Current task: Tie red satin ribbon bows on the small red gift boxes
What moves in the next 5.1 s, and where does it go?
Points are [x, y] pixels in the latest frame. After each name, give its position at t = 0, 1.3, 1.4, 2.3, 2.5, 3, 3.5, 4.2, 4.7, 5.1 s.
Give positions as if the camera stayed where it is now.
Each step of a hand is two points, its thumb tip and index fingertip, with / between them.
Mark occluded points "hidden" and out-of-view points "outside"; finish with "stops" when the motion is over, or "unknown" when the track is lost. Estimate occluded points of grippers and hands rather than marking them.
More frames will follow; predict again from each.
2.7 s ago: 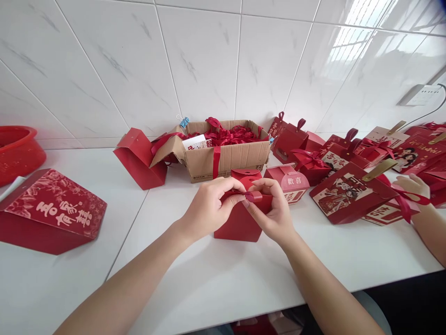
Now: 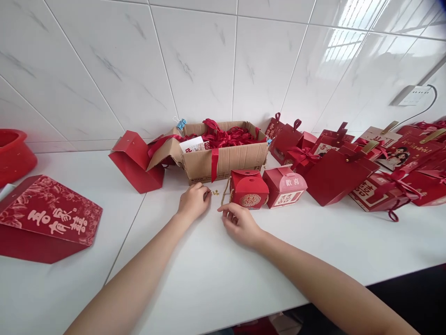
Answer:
red gift box with window: [137, 162] [118, 159] [117, 158] [221, 213] [216, 222] [218, 229] [197, 231] [210, 230] [206, 237] [208, 236]
white printed wedding card: [193, 145] [193, 145] [193, 145] [193, 145] [193, 145] [193, 145] [188, 133] [231, 163] [230, 206] [222, 211]
right hand: [224, 221]/[217, 215] [224, 214]/[230, 222] [224, 216]/[233, 223] [224, 243]/[227, 200] [230, 242]/[225, 205] [215, 140]/[209, 136] [191, 125]/[194, 128] [247, 168]/[264, 136] [238, 214]/[240, 180] [231, 228]/[238, 184]

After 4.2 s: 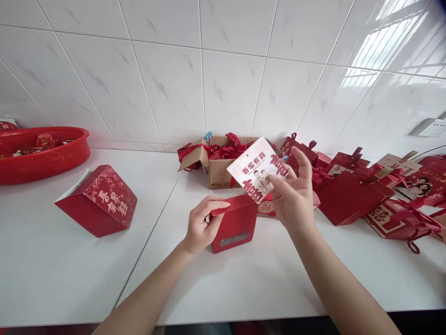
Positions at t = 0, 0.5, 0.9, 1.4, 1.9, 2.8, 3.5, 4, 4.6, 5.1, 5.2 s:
white printed wedding card: [257, 169] [251, 207] [243, 211] [244, 219] [240, 220] stops
left hand: [223, 211]/[229, 208] [222, 212]/[231, 211] [219, 212]/[223, 202] [224, 211]/[223, 203] [226, 209]/[231, 202] [222, 208]/[230, 197] [231, 209]/[232, 204] [233, 210]/[232, 206] [230, 208]/[230, 206] [231, 211]/[227, 211] [231, 212]/[227, 211]
right hand: [273, 174]/[287, 151] [260, 212]/[262, 184] [251, 225]/[260, 189] [258, 210]/[262, 199] [250, 208]/[255, 205] [250, 208]/[251, 205] [248, 210]/[249, 208] [251, 208]/[252, 209] [249, 209]/[251, 209] stops

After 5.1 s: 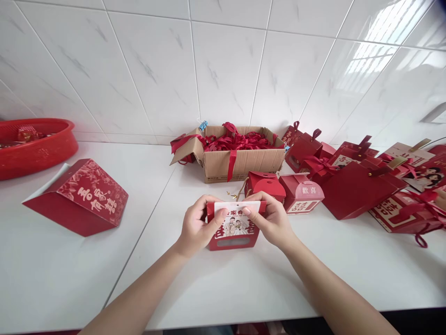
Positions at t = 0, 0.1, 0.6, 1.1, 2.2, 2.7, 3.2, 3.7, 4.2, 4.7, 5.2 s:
red gift box with window: [233, 227] [233, 227] [230, 229] [230, 228] [230, 226] [231, 228] [245, 229] stops
white printed wedding card: [235, 220] [234, 219] [233, 221] [233, 219] [232, 219] [232, 219] [244, 220] stops
short dark red strap: hidden hidden hidden hidden hidden [273, 112] [300, 215] [300, 240] [301, 238] [302, 236] [282, 239]
left hand: [225, 209]/[221, 209] [225, 211]/[221, 209] [229, 213]/[226, 213] [229, 214]/[226, 215] [229, 216]/[231, 214] [229, 212]/[223, 215] [240, 210]/[233, 209] [240, 212]/[232, 211] [240, 213]/[233, 211] [238, 209]/[231, 208] [237, 210]/[231, 209]
right hand: [243, 208]/[247, 209] [243, 208]/[246, 208] [244, 201]/[242, 199] [240, 152]/[241, 151] [216, 145]/[220, 143] [273, 110]/[266, 114] [310, 213]/[302, 217] [315, 229]/[311, 228] [298, 231]/[305, 233] [311, 246]/[300, 244] [281, 237]/[284, 236]

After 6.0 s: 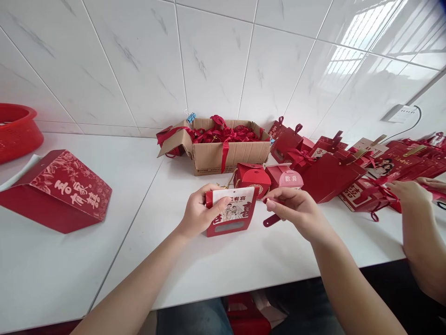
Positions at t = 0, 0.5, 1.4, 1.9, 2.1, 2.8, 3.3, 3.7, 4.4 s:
red gift box with window: [231, 212] [231, 213] [237, 233] [237, 235] [237, 235] [237, 235] [237, 235] [237, 235] [241, 230]
white printed wedding card: [233, 206] [233, 206] [240, 229] [243, 232] [243, 232] [243, 232] [243, 232] [243, 232] [242, 222]
short dark red strap: [272, 219] [271, 196] [252, 199] [251, 200] [251, 199] [250, 202] [248, 204] hidden hidden
left hand: [229, 199]/[223, 200] [229, 199]/[224, 200] [238, 225]/[238, 216] [255, 191]/[260, 195] [253, 193]/[257, 196] [255, 192]/[248, 199] [260, 197]/[248, 204] [246, 189]/[244, 185] [238, 219]/[238, 210]
right hand: [268, 204]/[265, 204] [265, 184]/[262, 177] [254, 203]/[248, 200] [253, 203]/[249, 202] [255, 201]/[250, 202] [254, 203]/[251, 206] [253, 206]/[249, 210] [256, 203]/[251, 204] [256, 218]/[250, 226]

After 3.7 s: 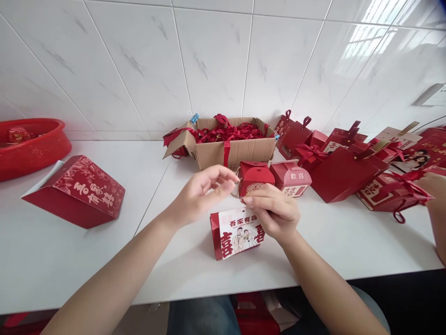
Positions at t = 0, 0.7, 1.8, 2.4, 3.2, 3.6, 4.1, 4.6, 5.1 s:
red gift box with window: [236, 234] [238, 230] [237, 232] [233, 229] [221, 211] stops
white printed wedding card: [241, 232] [240, 222] [237, 226] [236, 230] [233, 214] [233, 214] [234, 215] [225, 216] [225, 215]
short dark red strap: hidden hidden [256, 215] [257, 233] [253, 207] [256, 217] [247, 223] [242, 227] [241, 227]
small gold fastener: hidden hidden [241, 214] [236, 235] [230, 220] [232, 221] [234, 223] [231, 220] [229, 220]
left hand: [239, 188]/[240, 184] [235, 219]/[235, 209] [235, 224]/[235, 216] [241, 248]/[235, 234] [229, 225]/[229, 226] [232, 228]/[232, 230] [234, 231]/[233, 231] [234, 227]/[231, 229] [232, 229]/[230, 228]
right hand: [252, 202]/[243, 204] [252, 218]/[245, 226] [246, 219]/[255, 205] [240, 241]/[245, 224] [256, 193]/[256, 198] [262, 212]/[258, 206] [249, 211]/[241, 207] [237, 219]/[228, 218] [238, 219]/[229, 222]

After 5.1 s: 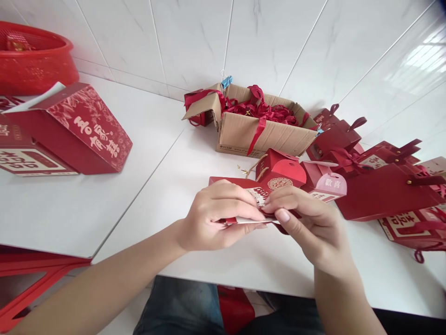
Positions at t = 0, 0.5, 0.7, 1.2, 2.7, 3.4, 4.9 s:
red gift box with window: [245, 198] [253, 202] [254, 203] [253, 203] [246, 233] [243, 228] [251, 229]
white printed wedding card: [254, 205] [252, 207] [252, 207] [253, 208] [248, 227] [250, 222] [254, 223]
short dark red strap: [282, 227] [290, 226] [290, 226] [289, 221] [278, 215] [274, 204] [272, 189]
small gold fastener: [265, 214] [264, 214] [263, 214] [263, 213] [257, 207] [258, 206] [260, 206]
left hand: [266, 225]/[266, 225] [265, 228]/[251, 214] [265, 228]/[253, 216] [263, 223]/[265, 223] [254, 210]/[241, 182] [255, 211]/[252, 193] [256, 208]/[250, 191]
right hand: [276, 215]/[265, 216] [264, 236]/[270, 212] [264, 234]/[266, 214] [263, 228]/[269, 214] [267, 223]/[269, 204] [280, 206]/[281, 202] [267, 199]/[268, 178]

